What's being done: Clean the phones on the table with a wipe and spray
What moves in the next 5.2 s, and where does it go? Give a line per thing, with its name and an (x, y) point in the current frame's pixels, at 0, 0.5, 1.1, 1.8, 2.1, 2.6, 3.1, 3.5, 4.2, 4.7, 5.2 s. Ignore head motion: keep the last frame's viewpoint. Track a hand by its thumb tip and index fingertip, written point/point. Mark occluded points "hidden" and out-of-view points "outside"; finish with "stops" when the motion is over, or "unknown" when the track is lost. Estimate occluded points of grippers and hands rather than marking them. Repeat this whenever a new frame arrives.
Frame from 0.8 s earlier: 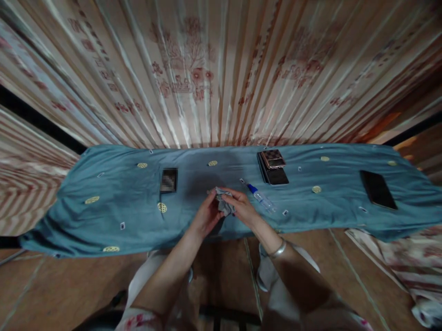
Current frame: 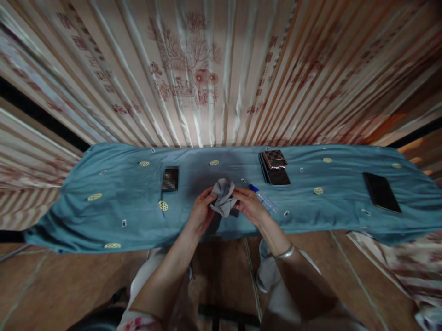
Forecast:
clear spray bottle with blue cap: (262, 198) (262, 198) (262, 198) (262, 198) (262, 198) (258, 195) (256, 194) (246, 206) (240, 205) stops
left hand: (220, 194)/(221, 188) (224, 195)/(223, 194) (229, 200)/(220, 189) (220, 196)/(221, 191) (209, 185)/(220, 191) (226, 199)/(227, 197) (216, 195)/(220, 193) (225, 199)/(223, 192) (227, 207)/(226, 196) (227, 206)/(227, 196) (223, 196)/(227, 192)
right hand: (231, 192)/(229, 192) (231, 188)/(230, 191) (231, 188)/(231, 191) (232, 194)/(225, 191) (231, 193)/(226, 191) (245, 187)/(240, 180) (249, 196)/(249, 189) (240, 197)/(229, 186) (233, 205)/(226, 191) stops

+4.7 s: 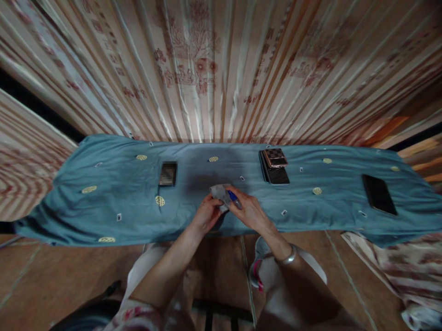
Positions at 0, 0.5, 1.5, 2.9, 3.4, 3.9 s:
gray cleaning wipe: (220, 195) (221, 196) (222, 195) (225, 191) (229, 191) (234, 180)
clear spray bottle with blue cap: (238, 202) (237, 201) (240, 198) (269, 200) stops
small black phone: (168, 174) (168, 174) (168, 174) (168, 174) (168, 172) (199, 184)
left hand: (225, 204)/(225, 193) (221, 193)/(225, 189) (212, 185)/(225, 185) (183, 179)/(171, 167) (174, 179)/(157, 166) (203, 194)/(182, 167)
right hand: (231, 203)/(225, 190) (233, 202)/(226, 188) (234, 200)/(229, 184) (234, 186)/(231, 187) (236, 187)/(234, 188) (239, 180)/(235, 181)

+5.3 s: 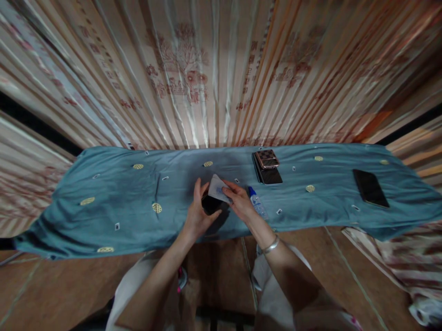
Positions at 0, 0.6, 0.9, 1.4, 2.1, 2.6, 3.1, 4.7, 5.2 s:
gray cleaning wipe: (218, 188) (216, 192) (212, 192) (209, 194) (215, 192) (212, 192) (216, 190) (199, 199) (214, 187)
small black phone: (212, 201) (214, 206) (213, 207) (210, 200) (210, 208) (210, 204) (212, 204) (199, 189) (206, 197)
left hand: (222, 211)/(200, 178) (210, 198)/(216, 190) (206, 194)/(215, 188) (196, 191)/(207, 196) (200, 188)/(215, 193) (198, 189)/(210, 191) (209, 191)/(217, 190) (193, 187)/(198, 180) (202, 191)/(208, 184)
right hand: (222, 188)/(220, 181) (221, 192)/(219, 179) (219, 196)/(213, 182) (211, 213)/(195, 206) (217, 204)/(205, 195) (213, 207)/(201, 197) (222, 194)/(214, 184) (200, 224)/(195, 201) (211, 205)/(210, 184)

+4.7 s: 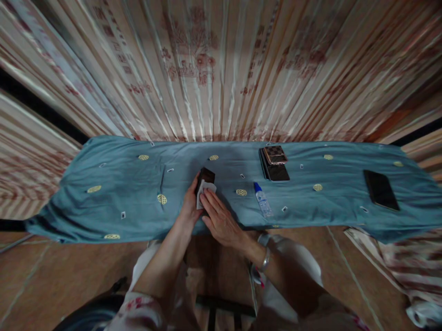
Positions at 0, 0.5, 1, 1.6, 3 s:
gray cleaning wipe: (205, 192) (220, 180) (210, 190) (221, 180) (211, 195)
small black phone: (205, 182) (211, 190) (214, 183) (217, 195) (207, 187)
left hand: (198, 180)/(204, 173) (207, 184)/(214, 177) (199, 181)/(211, 183) (213, 184)/(221, 183) (201, 180)/(216, 178)
right hand: (204, 216)/(201, 194) (217, 198)/(217, 177) (207, 211)/(201, 192) (225, 187)/(221, 172) (218, 200)/(213, 190)

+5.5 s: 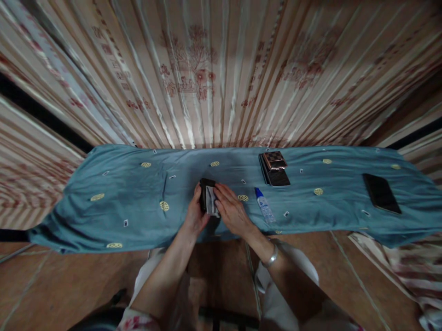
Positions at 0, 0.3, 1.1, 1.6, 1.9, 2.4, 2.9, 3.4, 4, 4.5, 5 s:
gray cleaning wipe: (211, 200) (217, 192) (215, 196) (212, 200) (218, 197) (227, 191) (227, 191) (228, 190) (222, 192) (219, 203) (214, 204)
small black phone: hidden (216, 202) (215, 198) (215, 192) (218, 204) (220, 202) (223, 202) (219, 201) (214, 193) (207, 192) (206, 193)
right hand: (217, 202)/(211, 188) (222, 194)/(218, 181) (224, 202)/(212, 189) (219, 212)/(205, 201) (226, 203)/(215, 189) (232, 195)/(222, 186) (232, 195)/(221, 184) (233, 193)/(223, 184) (220, 199)/(217, 186) (221, 204)/(211, 198) (216, 206)/(210, 194)

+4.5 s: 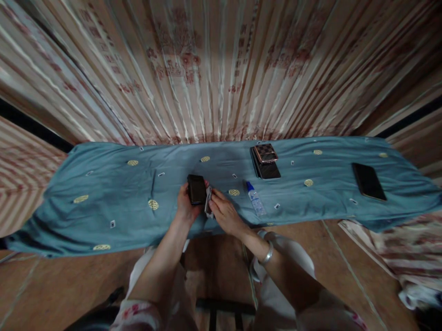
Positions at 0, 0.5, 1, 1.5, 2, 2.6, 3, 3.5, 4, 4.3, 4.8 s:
gray cleaning wipe: (209, 200) (204, 201) (203, 201) (203, 202) (202, 194) (206, 189) (200, 191) (194, 199) (205, 204) (217, 193) (201, 181)
small black phone: (197, 189) (196, 190) (196, 189) (201, 189) (207, 192) (206, 199) (199, 196) (190, 193) (199, 198) (209, 198) (199, 192)
left hand: (190, 182)/(200, 179) (192, 185)/(199, 182) (192, 184)/(201, 180) (198, 185)/(207, 182) (203, 188)/(208, 181) (206, 187)/(210, 182) (196, 184)/(203, 181) (189, 191)/(187, 184) (205, 198)/(194, 182) (213, 198)/(205, 180) (208, 202)/(199, 181)
right hand: (210, 201)/(200, 195) (206, 203)/(199, 191) (202, 200)/(199, 187) (206, 200)/(197, 192) (208, 199)/(201, 184) (211, 194)/(208, 176) (202, 197)/(202, 179) (194, 212)/(192, 188) (204, 212)/(200, 189) (213, 189)/(206, 177) (207, 191)/(196, 183)

